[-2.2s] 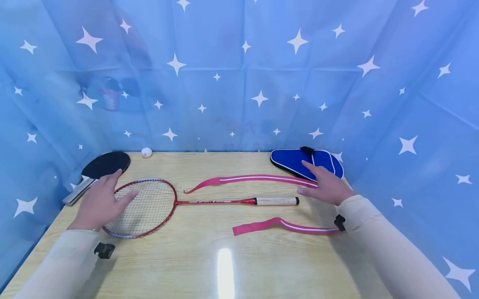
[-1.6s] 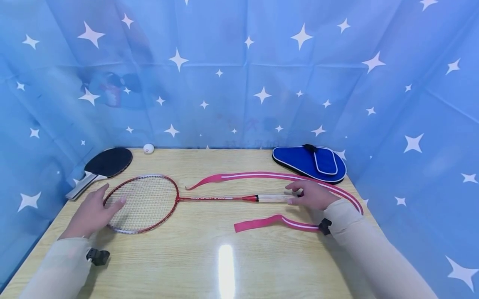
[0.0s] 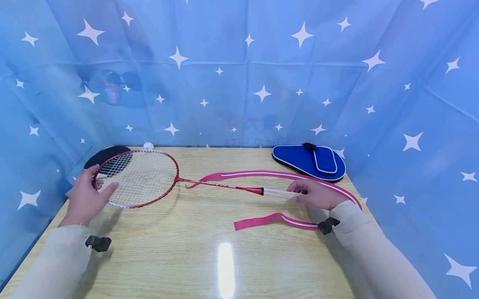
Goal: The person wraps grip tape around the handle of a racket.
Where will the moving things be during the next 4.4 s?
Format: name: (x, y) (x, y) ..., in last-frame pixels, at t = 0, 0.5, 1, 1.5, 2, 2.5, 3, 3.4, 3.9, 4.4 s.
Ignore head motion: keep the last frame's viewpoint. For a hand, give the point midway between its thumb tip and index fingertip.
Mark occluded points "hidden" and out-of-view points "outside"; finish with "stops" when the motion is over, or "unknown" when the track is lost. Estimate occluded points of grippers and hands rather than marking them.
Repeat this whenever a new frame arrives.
red badminton racket: (187, 180) (184, 173) (182, 165) (180, 164) (176, 162) (176, 159) (168, 159) (162, 156) (154, 158) (154, 158)
left hand: (112, 172) (102, 161) (106, 165) (109, 166) (106, 160) (125, 167) (186, 171) (207, 178) (209, 185) (207, 187)
right hand: (296, 197) (290, 194) (283, 194) (279, 197) (269, 201) (267, 201) (259, 202) (252, 205) (243, 208) (252, 208)

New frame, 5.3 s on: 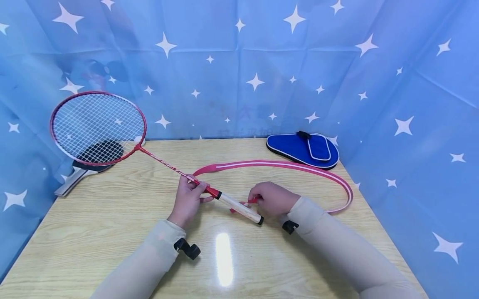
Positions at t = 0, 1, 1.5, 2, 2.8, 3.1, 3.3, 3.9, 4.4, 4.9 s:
pink grip tape strip: (325, 174) (320, 172) (317, 173) stops
right hand: (259, 203) (232, 187) (224, 192) (222, 193) (223, 193) (224, 193) (224, 194) (221, 195) stops

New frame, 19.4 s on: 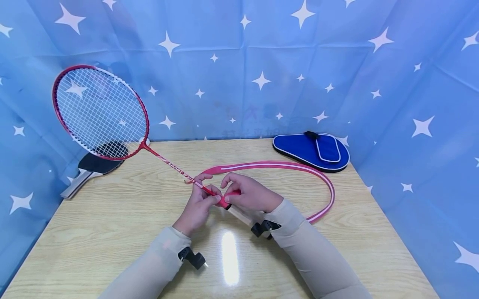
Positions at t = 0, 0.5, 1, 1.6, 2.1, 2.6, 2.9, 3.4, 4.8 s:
red badminton racket: (154, 153) (156, 151) (158, 150) (160, 145) (161, 144) (162, 142) (160, 145) (161, 147) (155, 153)

